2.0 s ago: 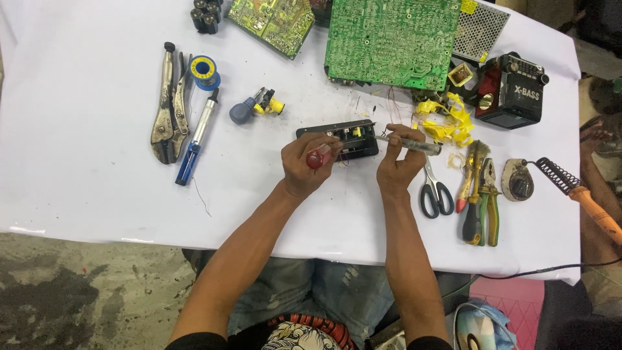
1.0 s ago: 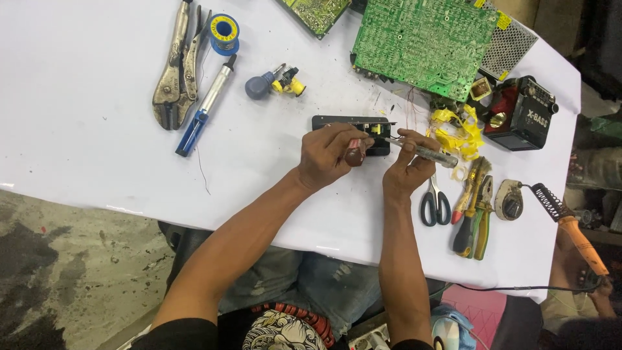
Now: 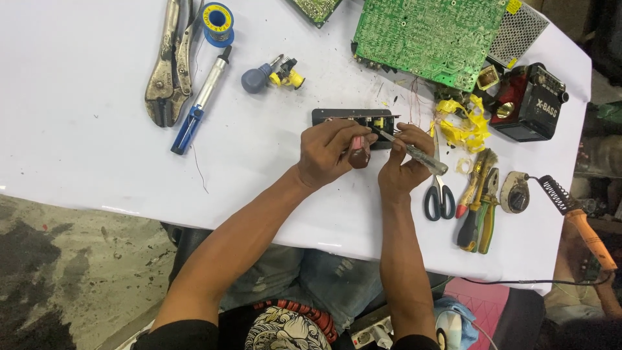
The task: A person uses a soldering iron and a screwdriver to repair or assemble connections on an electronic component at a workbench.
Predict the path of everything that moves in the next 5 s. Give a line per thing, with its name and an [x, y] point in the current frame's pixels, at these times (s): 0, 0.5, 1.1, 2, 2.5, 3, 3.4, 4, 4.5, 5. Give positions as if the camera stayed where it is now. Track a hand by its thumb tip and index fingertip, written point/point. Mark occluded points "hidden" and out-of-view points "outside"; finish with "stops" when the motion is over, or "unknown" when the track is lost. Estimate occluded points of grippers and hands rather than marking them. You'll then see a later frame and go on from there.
red-handled screwdriver: [359, 153] [363, 149] [366, 153] [369, 154] [359, 153] [332, 156] [328, 155] [318, 150] stops
clear-handled tester screwdriver: [416, 154] [410, 150] [416, 152] [428, 151] [431, 151] [431, 149] [431, 149] [432, 147] [426, 150] [424, 151]
black amplifier module with circuit board: [353, 128] [352, 127] [353, 127] [353, 127] [354, 128] [357, 129] [363, 128] [371, 126] stops
left hand: [368, 138]/[368, 131] [369, 134]/[369, 130] [371, 136]/[370, 131] [372, 136]/[371, 132] [372, 138]/[369, 132] [358, 142]/[353, 134] [358, 138]/[354, 136] [351, 135]/[349, 132] stops
right hand: [398, 140]/[402, 139] [392, 137]/[396, 136] [397, 141]/[399, 139] [410, 138]/[411, 138] [415, 137]/[414, 138] [416, 134]/[415, 134] [414, 135]/[414, 136] [417, 133]/[421, 135] [408, 134]/[408, 138] [404, 133]/[411, 136]

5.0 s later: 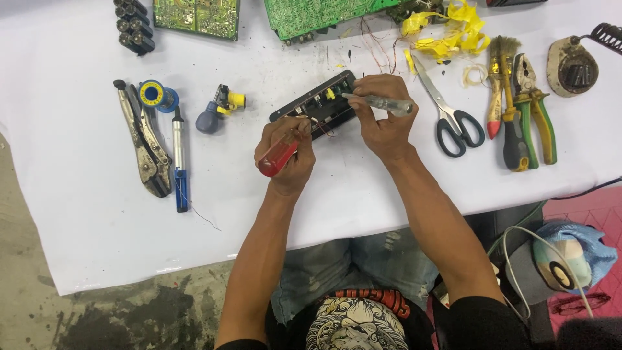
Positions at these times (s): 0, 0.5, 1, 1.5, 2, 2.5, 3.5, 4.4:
red-handled screwdriver: [279, 156] [277, 155] [281, 156] [284, 156] [288, 156] stops
clear-handled tester screwdriver: [381, 102] [384, 103] [387, 103] [387, 100] [397, 89] [397, 92] [375, 111] [371, 113]
right hand: [349, 96]/[359, 95] [352, 95]/[361, 95] [354, 95]/[364, 97] [353, 97]/[364, 97] [372, 88]/[376, 85] [376, 85]/[374, 84] [347, 106]/[353, 108] [342, 108]/[348, 107]

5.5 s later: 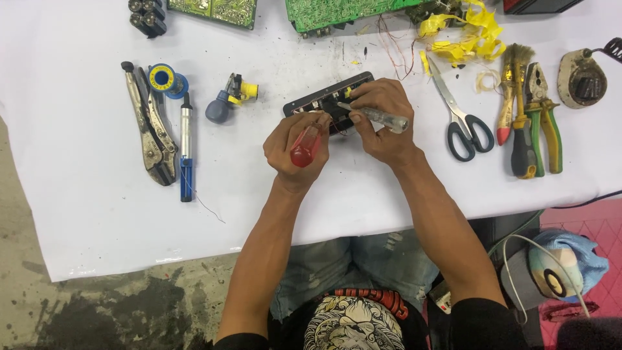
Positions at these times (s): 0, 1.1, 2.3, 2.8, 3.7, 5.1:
clear-handled tester screwdriver: [378, 116] [397, 111] [407, 106] [400, 107] [409, 102] [420, 120]
right hand: [349, 110]/[353, 110] [370, 101]/[372, 107] [382, 95]/[382, 103] [374, 96]/[376, 105] [388, 87]/[388, 94] [397, 100]/[398, 107]

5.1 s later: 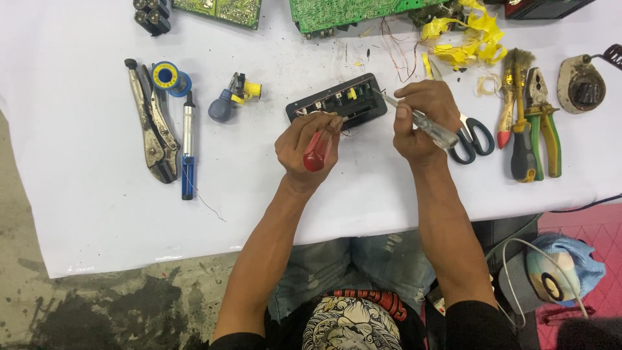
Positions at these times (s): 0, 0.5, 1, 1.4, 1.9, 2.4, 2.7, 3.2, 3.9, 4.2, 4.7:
clear-handled tester screwdriver: [423, 122] [413, 110] [415, 105] [420, 109] [410, 104] [407, 107] [405, 110] [411, 107] [405, 110] [411, 107] [421, 102]
right hand: [400, 102]/[401, 109] [390, 94]/[390, 103] [396, 90]/[394, 96] [398, 92]/[396, 98] [391, 91]/[390, 97] [385, 94]/[385, 99] [381, 96]/[382, 102] [390, 93]/[388, 99] [381, 96]/[382, 103] [390, 94]/[388, 99] [401, 86]/[398, 94]

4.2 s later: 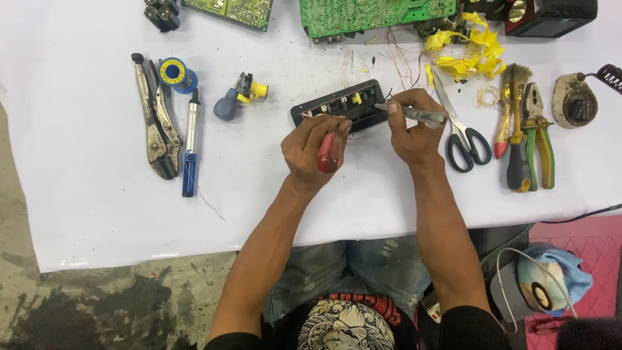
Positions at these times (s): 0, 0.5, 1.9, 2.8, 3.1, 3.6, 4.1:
clear-handled tester screwdriver: [415, 114] [425, 109] [411, 115] [409, 115] [403, 119] [406, 117] [379, 126]
left hand: [349, 123]/[342, 123] [347, 124]/[337, 122] [348, 123]/[339, 121] [348, 124]/[340, 122] [348, 124]/[340, 122] [348, 125]/[338, 123] [344, 128]/[329, 119]
right hand: [395, 100]/[393, 106] [406, 93]/[402, 100] [389, 101]/[389, 106] [389, 104]/[386, 108] [380, 106]/[380, 113] [387, 103]/[385, 110] [354, 116]/[356, 114]

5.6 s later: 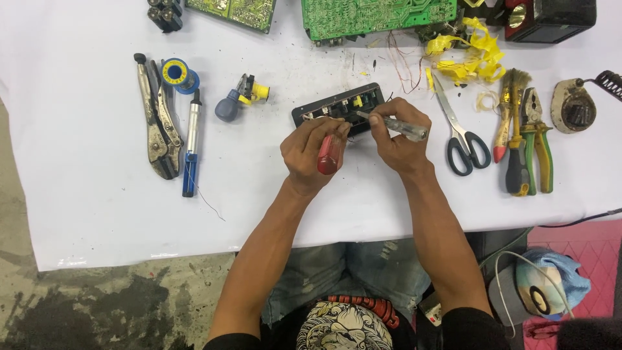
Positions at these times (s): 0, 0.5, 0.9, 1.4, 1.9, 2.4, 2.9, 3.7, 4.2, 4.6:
clear-handled tester screwdriver: [396, 125] [406, 122] [410, 121] [406, 119] [410, 121] [424, 123] [417, 116] [416, 118] stops
right hand: [374, 111]/[374, 118] [383, 108]/[383, 115] [388, 107]/[387, 113] [383, 105]/[383, 111] [389, 104]/[387, 111] [403, 105]/[401, 112] [397, 101]/[398, 107] [395, 103]/[395, 112] [392, 104]/[392, 114] [391, 105]/[390, 112]

